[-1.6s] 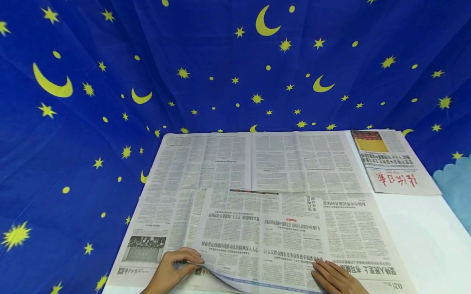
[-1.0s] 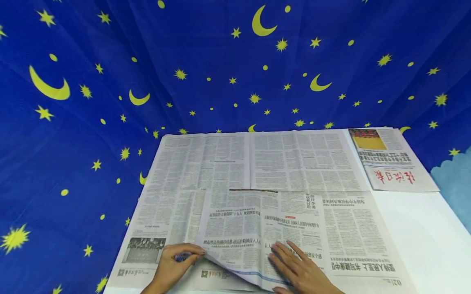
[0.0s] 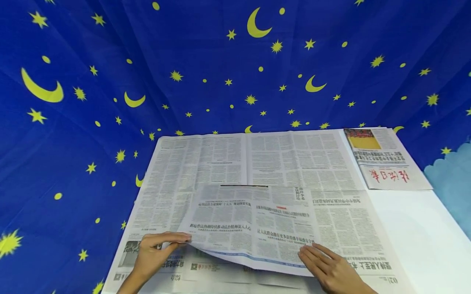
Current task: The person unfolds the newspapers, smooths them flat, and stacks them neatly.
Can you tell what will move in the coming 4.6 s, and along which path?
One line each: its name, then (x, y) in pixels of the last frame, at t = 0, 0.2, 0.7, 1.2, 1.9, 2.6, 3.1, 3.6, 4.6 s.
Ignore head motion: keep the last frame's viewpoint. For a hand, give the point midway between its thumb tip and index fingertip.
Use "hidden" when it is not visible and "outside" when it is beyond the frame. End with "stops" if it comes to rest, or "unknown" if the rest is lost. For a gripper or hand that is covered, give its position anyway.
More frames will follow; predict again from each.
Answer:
newspaper with teal illustration: (254, 227) (253, 227) (253, 224) (254, 221) (257, 211) (257, 195) (258, 186) (262, 188) (260, 194)
left hand: (184, 243) (181, 242) (174, 230) (179, 209) (185, 165) (192, 131) (199, 121) (211, 149) (208, 176)
right hand: (299, 268) (315, 256) (328, 240) (331, 210) (327, 170) (317, 135) (307, 120) (306, 127) (302, 170)

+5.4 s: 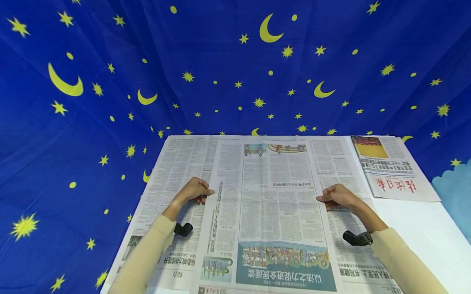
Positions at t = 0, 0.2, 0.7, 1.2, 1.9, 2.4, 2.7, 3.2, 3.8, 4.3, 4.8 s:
newspaper with teal illustration: (265, 203) (265, 203) (265, 203) (264, 203) (262, 202) (261, 198) (261, 197) (260, 193) (269, 202) (265, 203) (254, 200)
left hand: (210, 190) (209, 194) (224, 184) (289, 190) (309, 202) (311, 197) (310, 195) (301, 187) (274, 169) (222, 163) (188, 172)
right hand: (319, 200) (318, 201) (314, 203) (315, 203) (313, 206) (316, 203) (316, 202) (316, 201) (320, 203) (331, 202) (336, 202)

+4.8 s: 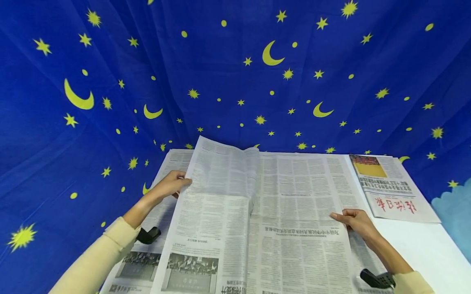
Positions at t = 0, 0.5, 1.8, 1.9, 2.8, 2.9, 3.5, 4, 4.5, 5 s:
left hand: (190, 184) (165, 193) (146, 195) (146, 196) (144, 196) (145, 195) (145, 196) (145, 194) (151, 191) (229, 193)
right hand: (336, 219) (343, 220) (358, 218) (358, 218) (358, 215) (359, 214) (363, 215) stops

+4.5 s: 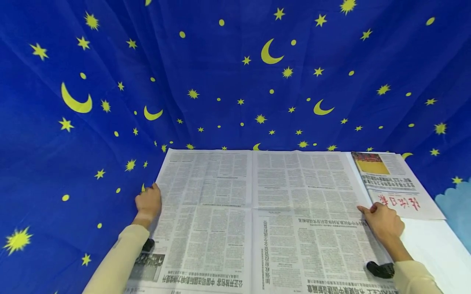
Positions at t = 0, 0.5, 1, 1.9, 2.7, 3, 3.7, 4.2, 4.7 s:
newspaper with red masthead and yellow photo: (393, 184) (393, 184) (393, 184) (385, 185) (341, 200) (327, 204) (311, 214) (296, 220) (288, 224)
left hand: (153, 191) (230, 193) (293, 200) (313, 196) (310, 194) (306, 195) (296, 207) (280, 215) (268, 222)
right hand: (364, 213) (367, 213) (373, 202) (377, 205) (334, 213) (319, 220) (294, 232) (282, 241) (274, 249)

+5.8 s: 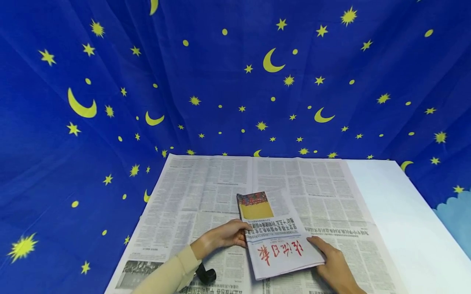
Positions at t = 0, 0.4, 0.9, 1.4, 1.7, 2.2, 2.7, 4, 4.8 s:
newspaper with red masthead and yellow photo: (274, 230) (274, 231) (272, 238) (272, 240) stops
left hand: (252, 232) (252, 233) (250, 239) (243, 238) (241, 235) (242, 205) (280, 196) (285, 194) (283, 193)
right hand: (310, 250) (308, 242) (298, 246) (297, 255) (297, 252) (297, 252) (296, 253) (295, 254) (295, 247)

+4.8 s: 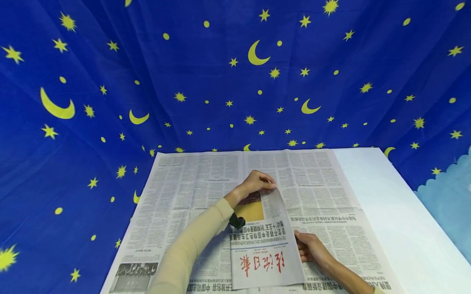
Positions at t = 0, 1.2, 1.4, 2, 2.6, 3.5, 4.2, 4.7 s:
newspaper with red masthead and yellow photo: (263, 234) (260, 236) (254, 239) (242, 238) (242, 240) (243, 241) (248, 245) (248, 245)
left hand: (274, 185) (237, 188) (217, 188) (192, 194) (187, 202) (198, 233) (203, 259) (199, 279)
right hand: (287, 237) (284, 247) (285, 246) (291, 246) (298, 246) (297, 244) (304, 264) (306, 280)

